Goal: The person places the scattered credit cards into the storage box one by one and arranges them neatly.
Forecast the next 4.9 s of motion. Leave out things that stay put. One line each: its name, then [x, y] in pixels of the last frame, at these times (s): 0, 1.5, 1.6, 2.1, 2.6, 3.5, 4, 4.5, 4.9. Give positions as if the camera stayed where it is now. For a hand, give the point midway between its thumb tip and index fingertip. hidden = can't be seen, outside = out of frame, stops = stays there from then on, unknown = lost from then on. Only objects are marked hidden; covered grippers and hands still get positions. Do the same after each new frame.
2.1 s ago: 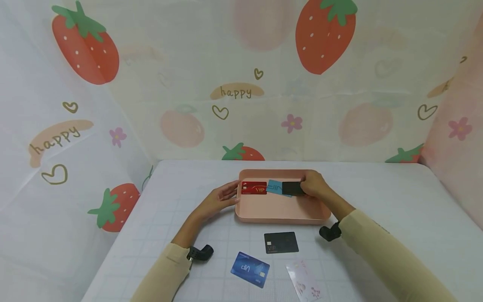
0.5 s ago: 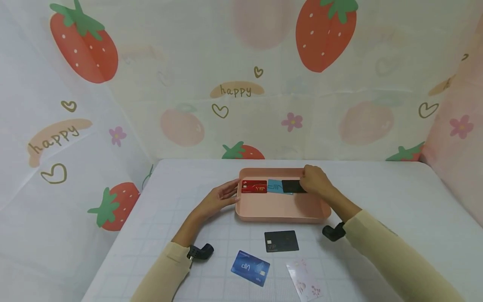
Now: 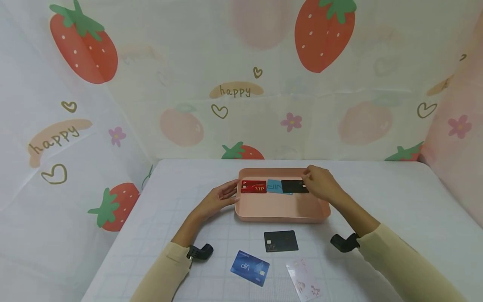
right hand: [295, 173] [287, 235] [288, 240] [291, 254] [294, 265] stops

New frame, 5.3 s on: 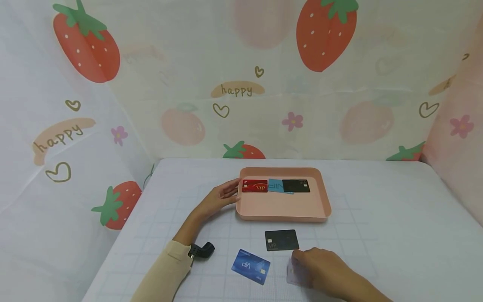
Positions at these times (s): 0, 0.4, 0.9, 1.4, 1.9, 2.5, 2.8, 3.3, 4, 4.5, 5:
pale pink floral card: [299, 273] [295, 266] [291, 241] [291, 230] [290, 215] [285, 203] [280, 200] [274, 200] [260, 200] stops
right hand: [294, 264] [295, 260] [292, 241] [289, 226] [288, 208] [283, 193] [279, 188] [273, 187] [261, 189] stops

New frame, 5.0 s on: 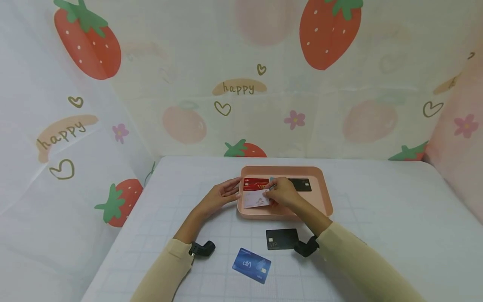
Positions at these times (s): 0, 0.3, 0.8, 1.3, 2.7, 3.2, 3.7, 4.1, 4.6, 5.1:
right hand: [260, 189] [260, 191] [259, 192] [259, 193] [269, 204] [273, 219] [277, 228] [278, 231] [282, 237] [282, 233]

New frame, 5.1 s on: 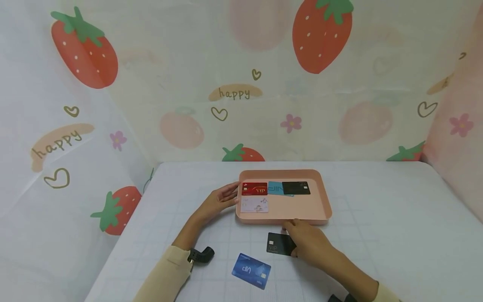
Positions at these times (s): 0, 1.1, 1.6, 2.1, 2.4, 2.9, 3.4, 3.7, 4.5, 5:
black VIP card: [282, 244] [282, 246] [281, 250] [279, 254] [276, 236] [278, 219] [282, 211] [286, 206] [289, 197] [286, 199]
right hand: [281, 236] [284, 242] [282, 245] [280, 246] [278, 231] [280, 218] [283, 206] [286, 197] [287, 188] [284, 190]

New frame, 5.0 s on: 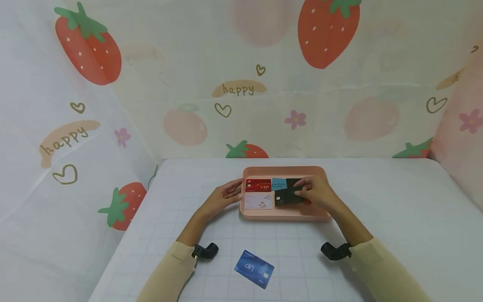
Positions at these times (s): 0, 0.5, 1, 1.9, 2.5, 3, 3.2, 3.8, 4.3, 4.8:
right hand: [288, 187] [287, 189] [287, 191] [287, 192] [288, 191] [289, 190] [287, 188] [277, 188] [265, 197] [258, 211]

